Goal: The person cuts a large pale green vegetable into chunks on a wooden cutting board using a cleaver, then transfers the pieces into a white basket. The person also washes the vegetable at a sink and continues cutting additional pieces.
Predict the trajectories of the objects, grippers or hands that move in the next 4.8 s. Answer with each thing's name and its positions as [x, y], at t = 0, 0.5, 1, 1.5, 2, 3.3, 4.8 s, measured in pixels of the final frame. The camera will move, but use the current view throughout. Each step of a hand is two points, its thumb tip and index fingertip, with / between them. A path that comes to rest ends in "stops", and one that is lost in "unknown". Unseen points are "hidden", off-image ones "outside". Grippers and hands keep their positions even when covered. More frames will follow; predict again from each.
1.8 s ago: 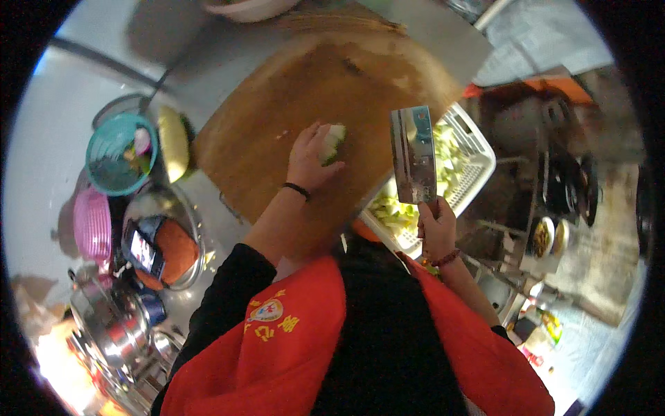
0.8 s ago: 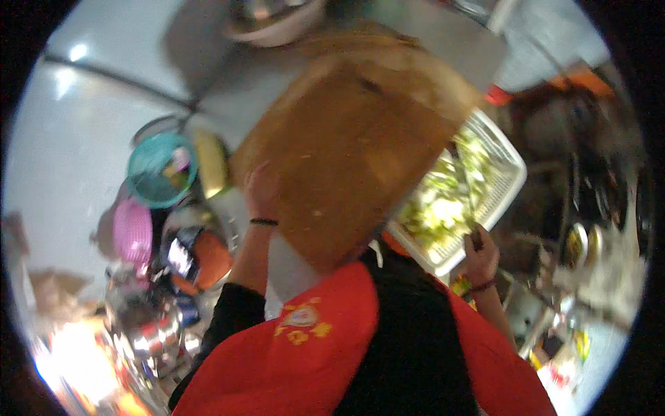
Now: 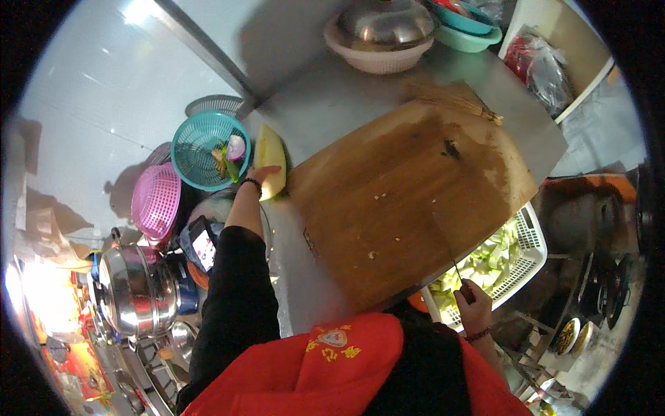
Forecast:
steel cleaver with wooden handle: [447, 248] [447, 242] [452, 239] [450, 242] [445, 216] [430, 217] [420, 233]
large pale green melon wedge: [270, 161] [322, 195] [398, 235] [409, 251] [402, 248] [413, 253] [411, 252]
left hand: [277, 168]/[262, 166] [308, 225]/[294, 174] [382, 253]/[364, 233] [368, 254]/[388, 220] [372, 288]/[369, 252] [375, 288]/[379, 257] [406, 274]/[413, 252]
right hand: [457, 294]/[463, 283] [457, 292]/[463, 281] [458, 289]/[464, 279] [458, 293]/[464, 282] [460, 272]/[467, 260] [454, 262]/[464, 259] [449, 280]/[458, 275]

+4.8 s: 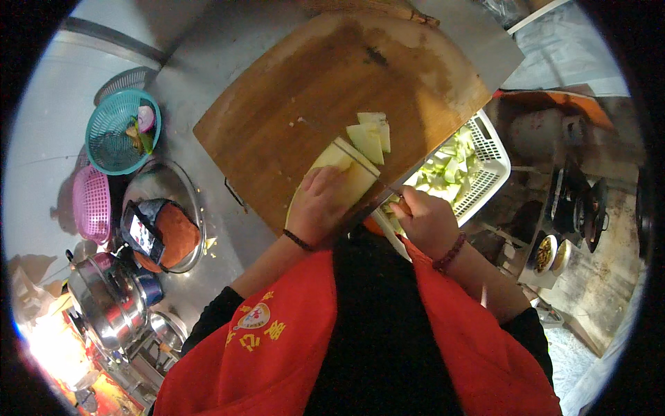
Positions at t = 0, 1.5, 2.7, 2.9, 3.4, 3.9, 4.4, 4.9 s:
steel cleaver with wooden handle: [348, 156] [324, 146] [320, 145] [333, 141] [332, 159] [330, 145] [319, 155] [326, 158]
left hand: [344, 205]/[345, 179] [346, 209]/[348, 175] [341, 204]/[339, 170] [340, 200]/[336, 173] [327, 205]/[318, 182] [322, 200]/[313, 177] stops
right hand: [395, 206]/[405, 199] [369, 187]/[377, 181] [367, 187]/[374, 180] [365, 181]/[375, 176] [378, 210]/[390, 205] [368, 191]/[378, 186] [367, 200]/[376, 194] [374, 209]/[387, 204]

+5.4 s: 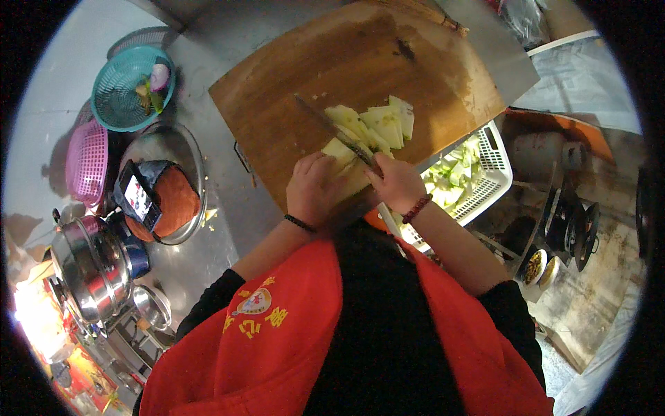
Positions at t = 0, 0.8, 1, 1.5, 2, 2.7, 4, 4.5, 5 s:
steel cleaver with wooden handle: [332, 128] [343, 152] [348, 150] [336, 141] [339, 124] [320, 133] [429, 86] stops
large pale green melon wedge: [338, 175] [339, 177] [339, 174] [338, 174] [337, 170] [333, 171] [265, 117] stops
bunch of pale green melon slices: [376, 126] [376, 126] [376, 126] [376, 126] [376, 126] [376, 126] [370, 129] [363, 131] [364, 134]
left hand: [341, 179]/[330, 160] [339, 180]/[330, 165] [341, 179]/[329, 163] [343, 180]/[331, 163] [332, 166]/[323, 157] [337, 173]/[327, 160] [367, 118]/[368, 96] [331, 154]/[334, 131] [339, 157]/[348, 109]
right hand: [368, 172]/[379, 168] [395, 206]/[405, 202] [395, 202]/[407, 201] [378, 187]/[390, 181] [387, 179]/[400, 175] [360, 170]/[369, 164] [433, 134]/[441, 124] [371, 176]/[378, 149] [365, 177]/[371, 155]

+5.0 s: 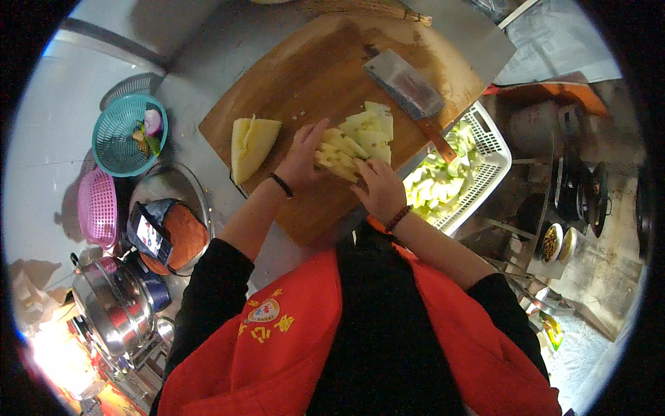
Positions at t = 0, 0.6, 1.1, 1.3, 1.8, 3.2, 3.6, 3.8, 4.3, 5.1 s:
steel cleaver with wooden handle: [403, 85] [403, 85] [403, 85] [403, 85] [403, 85] [391, 107] [382, 125] [365, 120] [355, 136] [341, 150]
bunch of pale green melon slices: [353, 144] [360, 145] [358, 145] [356, 146] [349, 157] [355, 144] stops
left hand: [329, 170]/[328, 123] [343, 170]/[349, 118] [340, 176]/[350, 112] [338, 175]/[350, 114] [340, 178]/[344, 115] [359, 174]/[319, 132] [358, 175]/[323, 133] [359, 175]/[326, 133] [357, 178]/[325, 136] [361, 181]/[320, 139]
right hand: [357, 185]/[359, 163] [381, 158]/[383, 144] [388, 135]/[397, 122] [380, 125]/[388, 113] [365, 151]/[370, 128] [415, 179]/[419, 158] [402, 181]/[405, 164] [395, 168]/[402, 161] [386, 182]/[395, 179] [375, 197]/[379, 187]

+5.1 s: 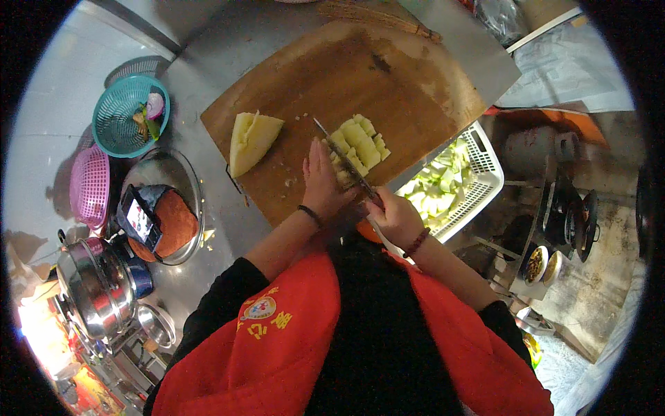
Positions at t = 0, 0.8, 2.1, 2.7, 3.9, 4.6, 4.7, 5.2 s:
steel cleaver with wooden handle: [340, 155] [381, 148] [479, 225] [470, 219] [492, 191] [463, 168] [460, 166] [444, 169]
large pale green melon wedge: [253, 139] [253, 139] [253, 139] [253, 139] [253, 139] [249, 135] [251, 136] [280, 133]
bunch of pale green melon slices: [356, 149] [357, 137] [439, 183] [439, 183] hidden hidden hidden hidden
left hand: [356, 188]/[320, 142] [372, 162]/[365, 114] [335, 154]/[346, 139] [389, 197]/[401, 188] [310, 161]/[298, 135] [239, 144]/[249, 136] [236, 147]/[251, 134] [280, 147]/[275, 136]
right hand: [369, 204]/[373, 195] [387, 188]/[387, 190] [457, 251]/[457, 255] [451, 252]/[452, 254] [470, 233]/[472, 232] [449, 217]/[450, 216] [448, 217]/[449, 216] [435, 220]/[438, 211]

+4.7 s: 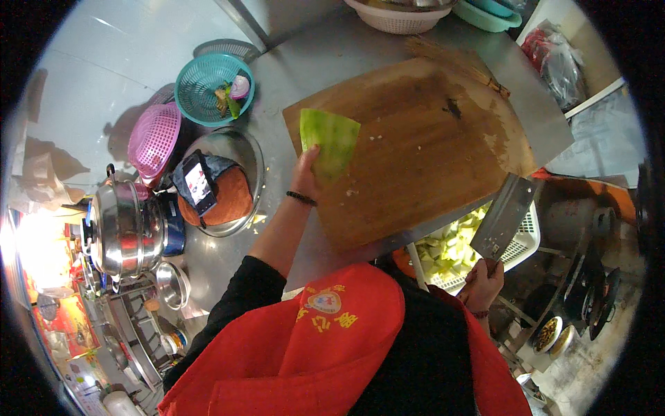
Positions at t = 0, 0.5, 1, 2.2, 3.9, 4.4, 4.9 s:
steel cleaver with wooden handle: [503, 216] [488, 216] [463, 205] [396, 161] [378, 167] [380, 172] [379, 163]
large pale green melon wedge: [328, 141] [356, 146] [382, 185] [384, 183] [379, 183] [377, 186] [373, 187]
left hand: [312, 147]/[327, 140] [352, 158]/[349, 147] [375, 209]/[377, 190] [378, 202]/[379, 183] [379, 200]/[377, 183] stops
right hand: [482, 261]/[483, 261] [470, 261]/[474, 254] [456, 255]/[457, 248] [414, 200]/[425, 201] [406, 211]/[413, 210] [409, 216]/[414, 211] [400, 205]/[407, 201]

